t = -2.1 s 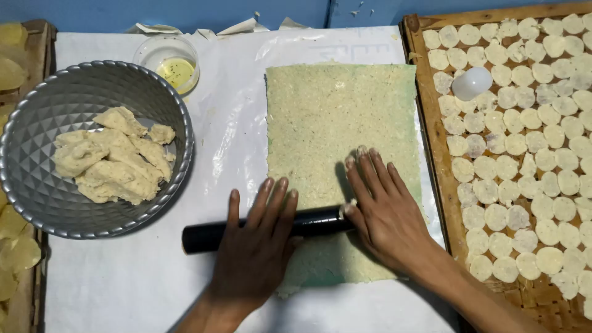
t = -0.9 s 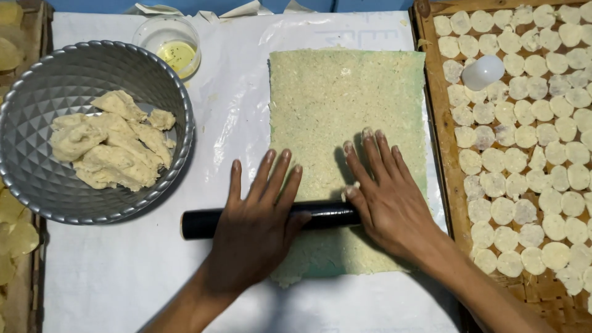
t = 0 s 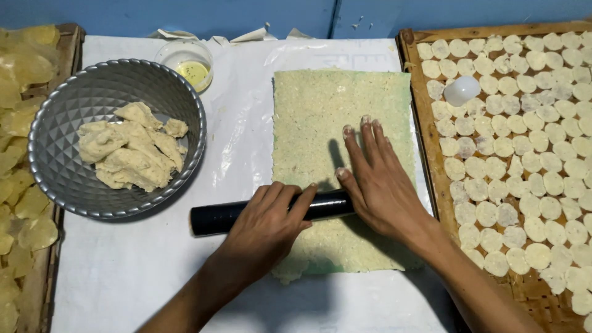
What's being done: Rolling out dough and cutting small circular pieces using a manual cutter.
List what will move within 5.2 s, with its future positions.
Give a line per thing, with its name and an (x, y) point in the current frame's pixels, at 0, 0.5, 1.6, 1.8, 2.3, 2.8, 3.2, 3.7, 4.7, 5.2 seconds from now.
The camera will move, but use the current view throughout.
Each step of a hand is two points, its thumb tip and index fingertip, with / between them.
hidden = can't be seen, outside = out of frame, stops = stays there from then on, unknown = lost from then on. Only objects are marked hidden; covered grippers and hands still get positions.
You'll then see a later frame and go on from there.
black rolling pin: (291, 208) (303, 194) (307, 227) (311, 237) (320, 267) (318, 287) (300, 315) (210, 270) (203, 223) (213, 215)
left hand: (310, 220)/(315, 185) (342, 231)/(318, 159) (304, 204)/(281, 159) (304, 225)/(287, 185) (311, 306)/(295, 254) (292, 302)/(289, 283) (264, 325)/(268, 307) (173, 314)/(141, 299) (193, 294)/(157, 273) (201, 289)/(170, 266)
right hand: (339, 173)/(348, 129) (333, 152)/(339, 111) (343, 181)/(360, 137) (347, 209)/(357, 167) (358, 275)/(367, 240) outside/(391, 289) (368, 280)/(371, 256) (316, 290)/(315, 270) (268, 278)/(290, 285) (291, 264)/(281, 270)

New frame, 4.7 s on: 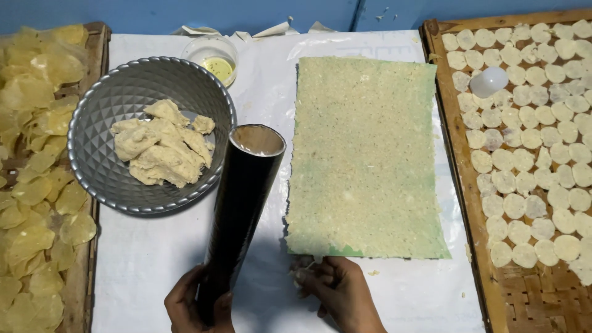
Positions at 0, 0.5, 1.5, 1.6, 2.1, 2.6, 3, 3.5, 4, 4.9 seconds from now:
black rolling pin: (235, 222) (244, 214) (252, 212) (254, 211) (326, 225) (329, 229) (327, 230) (325, 235) (334, 267) (316, 248)
left hand: (229, 291)/(193, 270) (236, 287)/(205, 264) (242, 284)/(213, 262) (244, 287)/(214, 262) (287, 267)/(273, 239) (299, 253)/(296, 223) (298, 247)/(306, 219) (314, 269)/(296, 218) (313, 301)/(297, 273) (301, 261)/(302, 235)
right hand: (298, 275)/(321, 283) (321, 262)/(310, 268) (336, 249)/(345, 246) (336, 251)/(336, 246) (352, 279)/(334, 246) (367, 259)/(380, 241) (373, 247)/(380, 222) (356, 227)/(360, 178) (374, 302)/(380, 253) (363, 246)/(362, 225)

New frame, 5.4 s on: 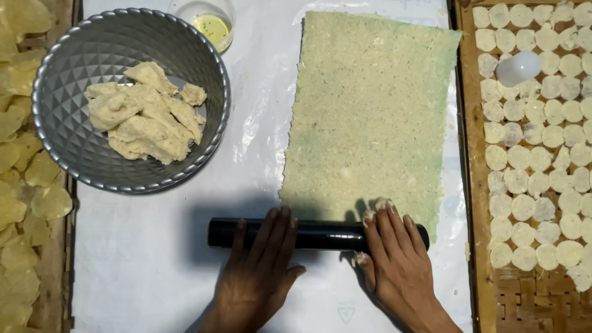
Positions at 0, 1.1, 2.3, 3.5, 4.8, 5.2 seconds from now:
black rolling pin: (318, 235) (305, 292) (317, 287) (316, 248) (309, 289) (308, 288)
left hand: (302, 267)/(295, 222) (279, 297)/(282, 296) (299, 294)/(298, 271) (312, 305)/(295, 254) (291, 297)/(277, 290) (291, 294)/(278, 288)
right hand: (360, 253)/(368, 217) (330, 272)/(334, 278) (352, 239)/(348, 231) (358, 277)/(371, 237) (344, 256)/(341, 248) (360, 280)/(350, 270)

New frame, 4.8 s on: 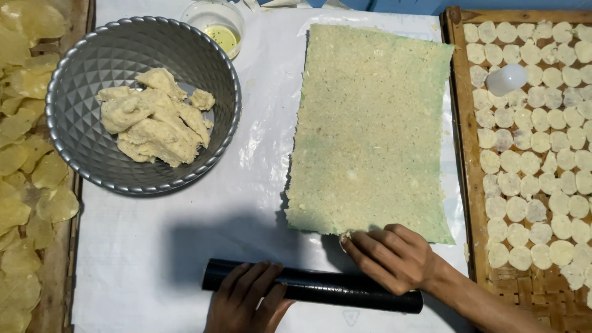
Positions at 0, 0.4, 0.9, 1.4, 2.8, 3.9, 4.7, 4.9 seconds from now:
black rolling pin: (313, 287) (312, 285) (314, 284) (313, 284) (315, 284) (317, 288) (314, 236) (314, 251)
left hand: (295, 294)/(281, 288) (295, 291)/(282, 285) (292, 295)/(283, 283) (290, 294)/(282, 282) (292, 293)/(283, 280) (290, 288)/(296, 265) (311, 289)/(293, 229) (299, 283)/(290, 253)
right hand: (349, 250)/(346, 242) (364, 273)/(354, 264) (365, 256)/(353, 243) (337, 237)/(326, 227) (326, 232)/(329, 220) (353, 266)/(334, 240) (341, 248)/(354, 199) (342, 280)/(352, 234)

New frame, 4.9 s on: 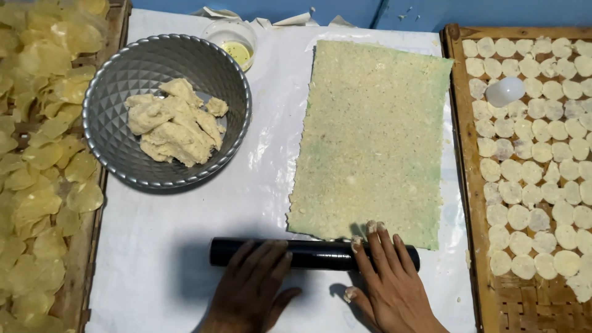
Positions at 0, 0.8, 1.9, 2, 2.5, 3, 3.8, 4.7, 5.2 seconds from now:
black rolling pin: (314, 254) (307, 219) (234, 146) stops
small white plastic cup cutter: (505, 92) (505, 92) (469, 94) (448, 98) (406, 92) (402, 109) (316, 97) (313, 94) (308, 96)
green sheet with rolled dough: (372, 142) (372, 142) (372, 142) (372, 142) (365, 154) (367, 172) (375, 171) stops
left hand: (301, 287)/(291, 256) (301, 246)/(282, 206) (349, 144)/(322, 120) (334, 121)/(309, 100) (299, 56)/(307, 34) (294, 74)/(309, 60) (294, 99)/(307, 86) (294, 97)/(304, 82) (306, 110)/(307, 89)
right hand: (345, 289)/(353, 241) (473, 118)/(483, 97) (457, 96)/(481, 79) (436, 101)/(457, 81) (397, 89)/(415, 70) (392, 110)/(410, 92) (314, 109)/(321, 83) (310, 103)/(323, 89) (307, 104)/(316, 90)

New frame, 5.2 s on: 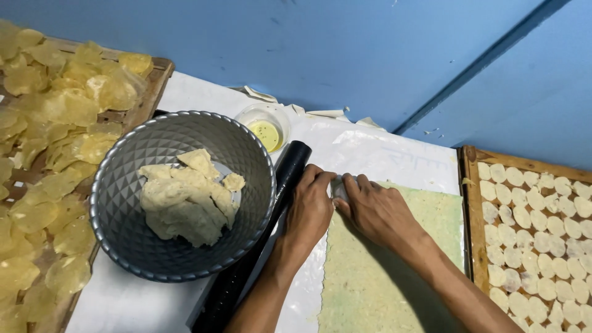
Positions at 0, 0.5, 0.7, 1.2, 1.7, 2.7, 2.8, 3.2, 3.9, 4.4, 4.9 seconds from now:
small white plastic cup cutter: (339, 189) (377, 197) (376, 197) (369, 189) (368, 189) (393, 194) (392, 193) (391, 188) (427, 194) (415, 200) (413, 193)
left hand: (331, 198)/(336, 179) (324, 188)/(337, 179) stops
right hand: (339, 199)/(346, 184) (372, 209)/(383, 186) (371, 210)/(382, 186) (360, 196)/(376, 191) (361, 197)/(374, 188) (388, 201)/(399, 186) (382, 198)/(396, 189) (384, 190)/(395, 189) (421, 202)/(431, 188) (409, 207)/(418, 193) (404, 197)/(416, 194)

